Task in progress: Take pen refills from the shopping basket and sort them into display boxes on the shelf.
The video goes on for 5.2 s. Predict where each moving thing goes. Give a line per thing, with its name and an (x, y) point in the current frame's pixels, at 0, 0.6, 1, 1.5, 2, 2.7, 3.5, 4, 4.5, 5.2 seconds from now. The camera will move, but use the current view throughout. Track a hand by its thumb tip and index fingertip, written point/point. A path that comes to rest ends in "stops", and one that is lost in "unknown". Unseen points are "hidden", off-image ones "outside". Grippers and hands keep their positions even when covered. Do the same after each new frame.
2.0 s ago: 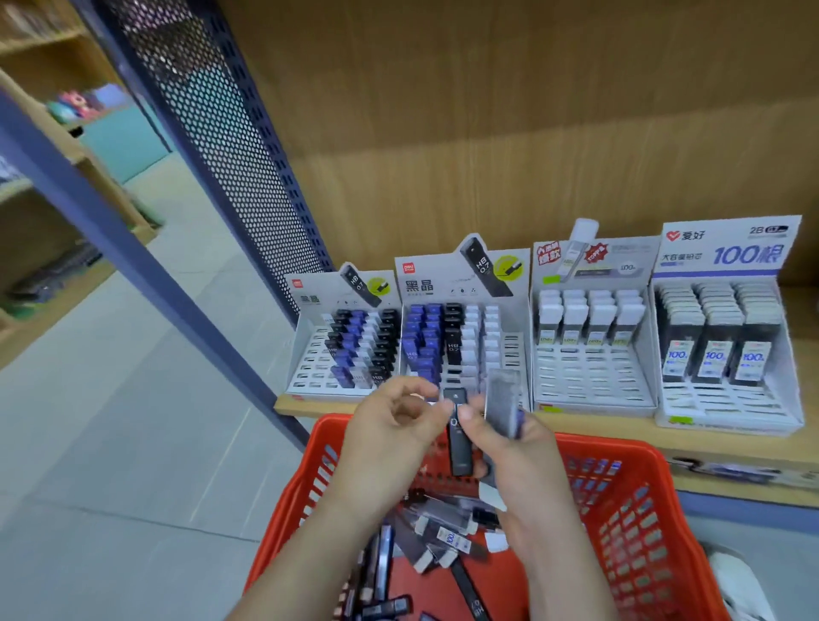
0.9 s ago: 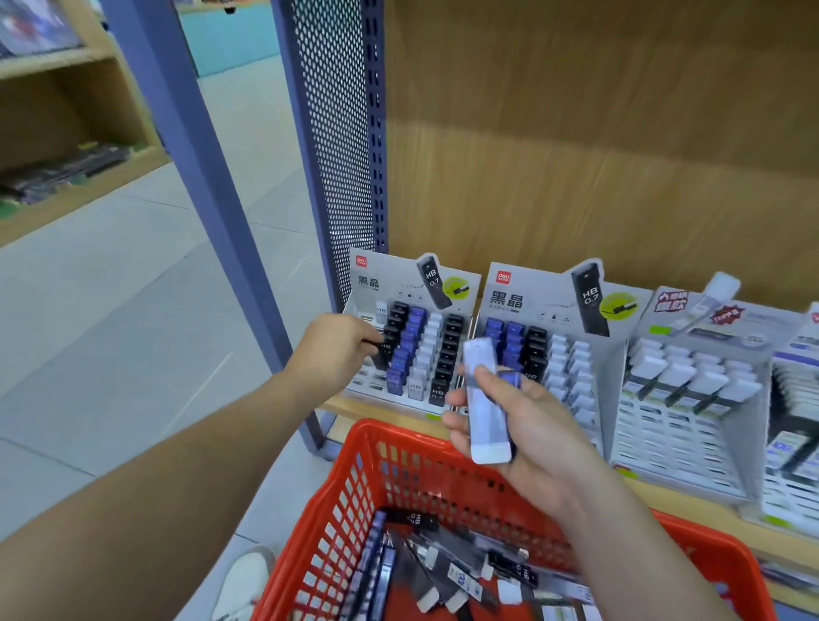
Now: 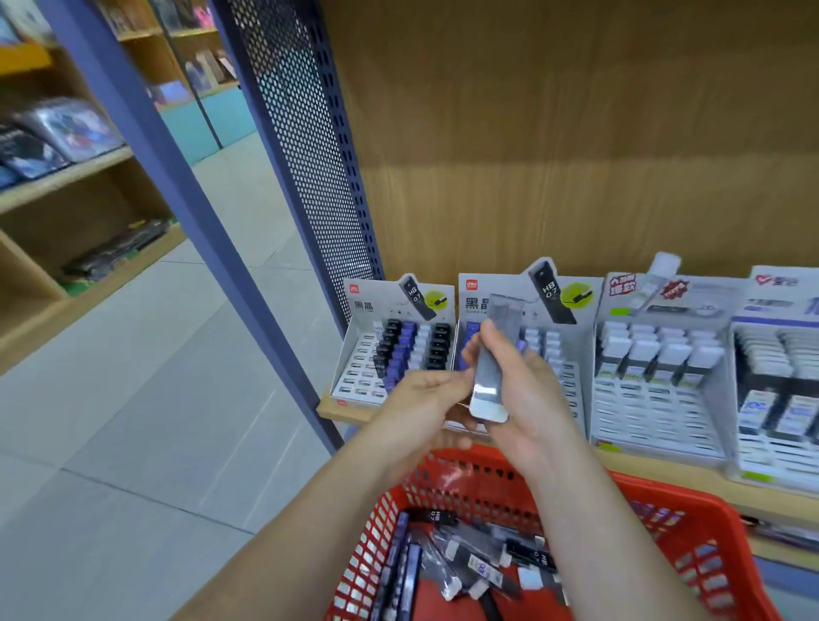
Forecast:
blue pencil lead case: (485, 358) (491, 348) (470, 400) (362, 352) (362, 320) (366, 324) stops
clear 100-lead case with white cap: (495, 360) (561, 365) (500, 402) (481, 416) (442, 405) (451, 397) (460, 356) (555, 368) (736, 366) (813, 416)
left hand: (480, 368)/(499, 395) (471, 359)/(475, 357) (468, 392)/(472, 368) (339, 334)/(344, 331) (348, 313)/(361, 309) (354, 313)/(365, 305) (429, 342)/(440, 367) (568, 324)/(549, 347) (733, 335)/(758, 343) outside
right hand: (476, 324)/(467, 340) (523, 334)/(531, 335) (466, 396)/(459, 384) (472, 391)/(447, 403) (434, 377)/(421, 377) (446, 365)/(429, 377) (457, 358)/(483, 327) (596, 355)/(594, 389) (750, 491)/(764, 450) (771, 499)/(807, 450)

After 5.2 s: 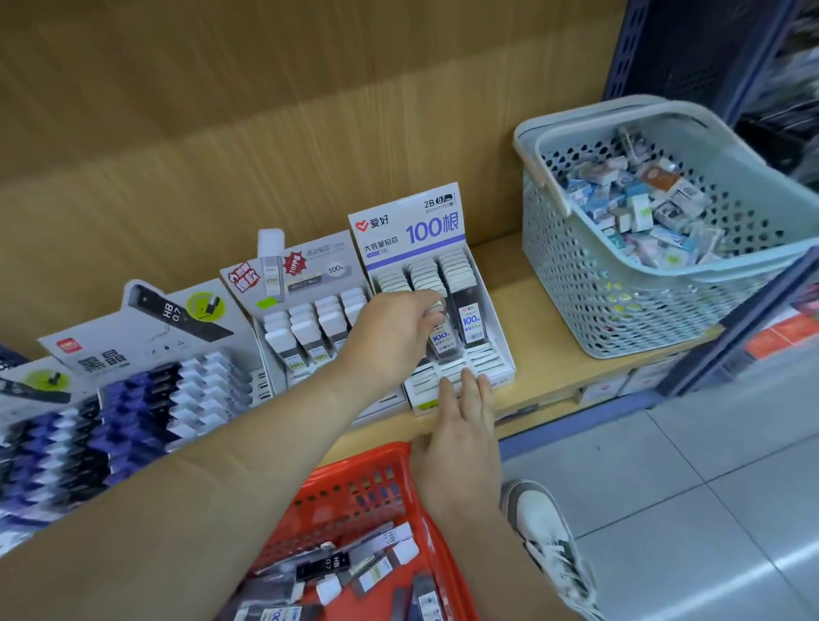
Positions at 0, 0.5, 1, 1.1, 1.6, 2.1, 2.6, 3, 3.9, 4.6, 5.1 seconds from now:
clear 100-lead case with white cap: hidden hidden hidden hidden hidden hidden hidden outside (3, 596) (55, 502) (300, 372)
blue pencil lead case: hidden hidden hidden hidden hidden hidden hidden hidden outside (252, 455) (390, 380)
clear 100-lead case with white cap: hidden hidden hidden hidden hidden hidden hidden hidden outside (304, 442) (420, 381)
left hand: (435, 308)/(427, 323) (446, 304)/(446, 296) (408, 306)/(421, 282) (379, 331)/(399, 311) outside outside outside/(233, 615) outside (32, 610)/(48, 610) (7, 541)/outside (246, 338)/(256, 320)
right hand: (432, 425)/(448, 365) (436, 429)/(452, 365) (433, 420)/(436, 362) (421, 418)/(410, 376) outside/(393, 580) outside/(377, 601) outside outside outside (186, 499)/(203, 470) (357, 389)/(368, 398)

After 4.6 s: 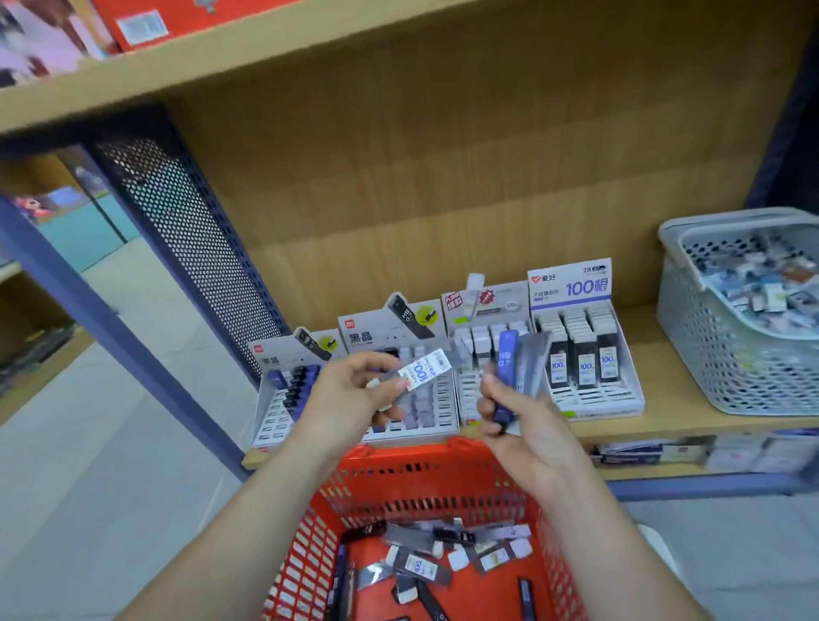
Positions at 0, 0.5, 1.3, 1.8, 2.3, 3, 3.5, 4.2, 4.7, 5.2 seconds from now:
clear 100-lead case with white cap: (417, 373) (499, 357) (562, 364) stops
blue pencil lead case: (505, 373) (552, 377) (620, 398) (617, 397) (584, 392) (520, 376) (375, 374) (357, 396) (361, 398) hidden
black pencil lead case: hidden hidden (616, 413) (596, 421) (586, 410) (536, 385) (435, 416) (411, 409) (399, 412) (379, 408)
pale lilac pencil lead case: hidden hidden hidden hidden hidden (556, 364) (499, 375) (425, 390) (412, 401) (399, 393)
clear 100-lead case with white cap: (534, 371) (574, 381) (642, 413) (642, 416) (631, 397) (568, 365) (444, 365) (439, 381) (429, 388) (417, 384)
left hand: (402, 382)/(400, 370) (475, 329)/(480, 321) (559, 342)/(563, 333) (564, 348)/(568, 345) (555, 353)/(565, 352) (518, 389)/(520, 401) (355, 357)/(358, 355) (343, 388)/(355, 385) (350, 387)/(358, 384) (374, 392)/(382, 392)
right hand: (475, 384)/(476, 378) (530, 377)/(534, 387) (599, 391)/(600, 401) (602, 387)/(589, 400) (586, 379)/(577, 381) (519, 360)/(522, 371) (414, 369)/(413, 381) (407, 386)/(399, 395) (395, 402)/(389, 399) (381, 397)/(370, 394)

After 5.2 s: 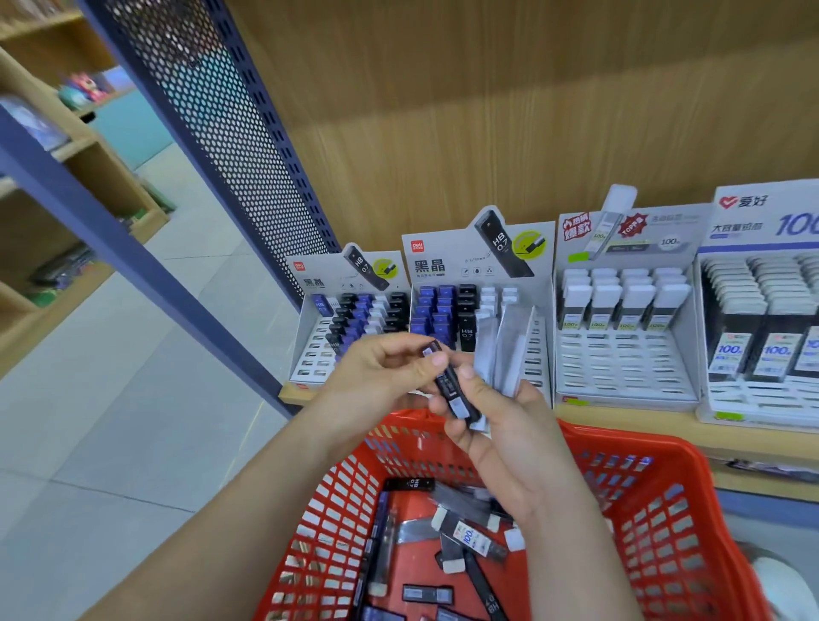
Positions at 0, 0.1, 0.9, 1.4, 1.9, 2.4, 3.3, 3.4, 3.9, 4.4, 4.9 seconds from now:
black pencil lead case: (450, 383) (438, 373) (387, 435) (300, 338) (323, 356) (329, 352) hidden hidden hidden hidden hidden
pale lilac pencil lead case: (484, 365) (488, 373) (400, 398) (405, 399) (398, 402) (391, 395) (400, 389) (390, 404) (301, 359) (318, 303) (416, 328)
clear 100-lead case with white cap: (513, 355) (519, 355) (421, 392) (415, 372) (406, 373) (418, 371) (448, 355) (430, 360) (415, 385) (422, 346) (541, 310)
left hand: (447, 360)/(456, 358) (425, 358)/(429, 356) (389, 426)/(388, 408) (281, 333)/(285, 324) (307, 341)/(316, 334) (314, 339)/(323, 342) (397, 387)/(381, 428) (374, 358)/(382, 361) (265, 328)/(273, 328) (286, 267)/(298, 269) (394, 296)/(404, 298)
right hand: (456, 367)/(438, 358) (464, 361)/(446, 362) (372, 418)/(365, 421) (382, 380)/(371, 396) (378, 385)/(363, 395) (379, 388)/(372, 393) (400, 371)/(396, 382) (387, 381)/(376, 397) (410, 359)/(391, 360) (425, 331)/(403, 344) (536, 321)/(550, 311)

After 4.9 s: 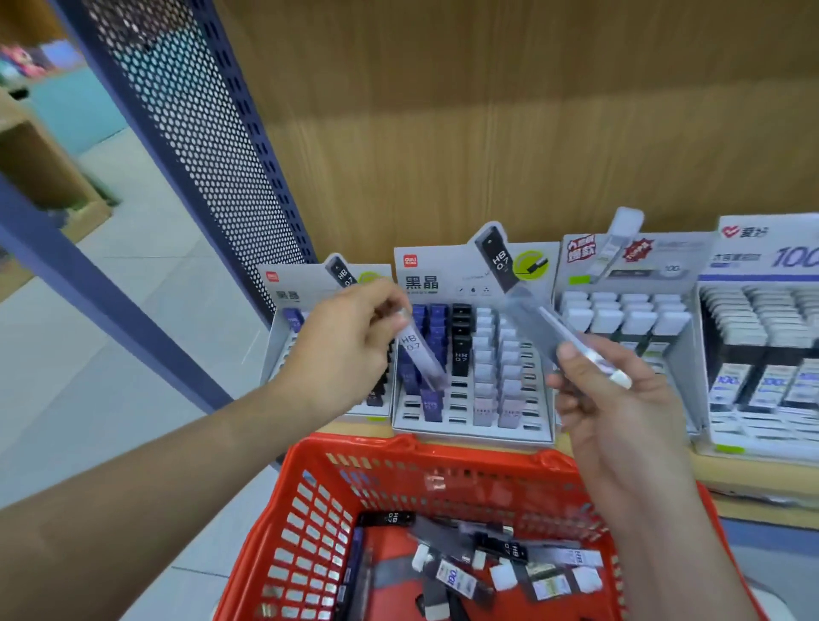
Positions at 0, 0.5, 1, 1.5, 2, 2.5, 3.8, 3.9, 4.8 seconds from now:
pale lilac pencil lead case: (420, 353) (533, 303) (537, 320) (541, 327) hidden hidden hidden hidden (534, 330)
clear 100-lead case with white cap: (563, 339) (727, 354) (708, 370) (699, 381) outside outside outside outside hidden
left hand: (395, 316)/(407, 319) (530, 283)/(529, 276) (530, 298)/(526, 306) (530, 302)/(526, 316) (677, 330)/(659, 342) (763, 327)/(771, 326) outside outside outside/(440, 551)
right hand: (558, 352)/(572, 340) (662, 361)/(663, 343) (646, 375)/(631, 362) (629, 376)/(629, 350) (727, 363)/(650, 389) (751, 475)/(767, 451) (787, 480)/(814, 436) (796, 477)/(800, 433) outside/(556, 572)

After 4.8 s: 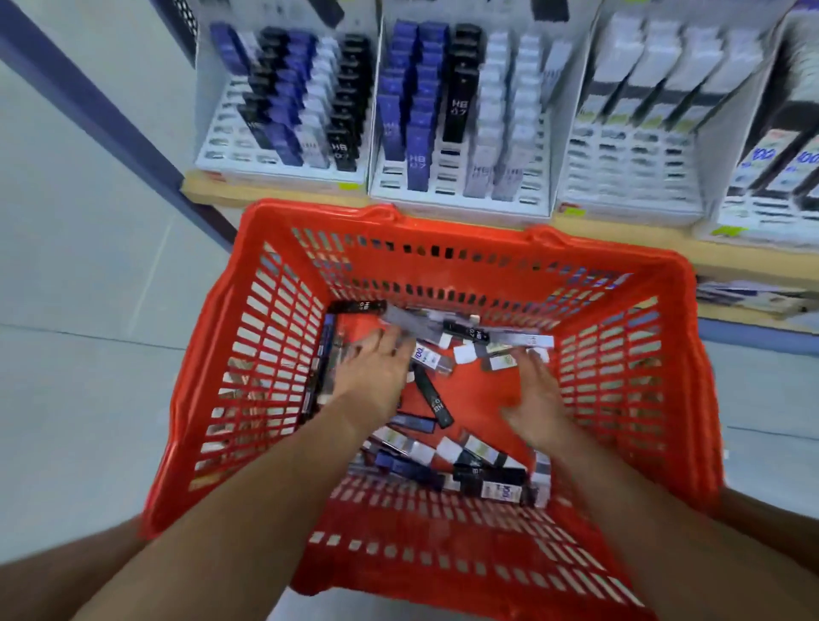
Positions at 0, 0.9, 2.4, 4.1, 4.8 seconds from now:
clear 100-lead case with white cap: (426, 357) hidden (647, 180) outside hidden
clear 100-lead case with white cap: hidden hidden (643, 247) outside outside
slim translucent lead case: hidden hidden (612, 385) (764, 319) (775, 316)
left hand: (379, 392)/(408, 332) (385, 369)/(388, 345) (617, 128)/(666, 65) outside outside
right hand: (506, 413)/(511, 350) (486, 392)/(496, 390) (590, 242)/(580, 242) outside (808, 268)/outside

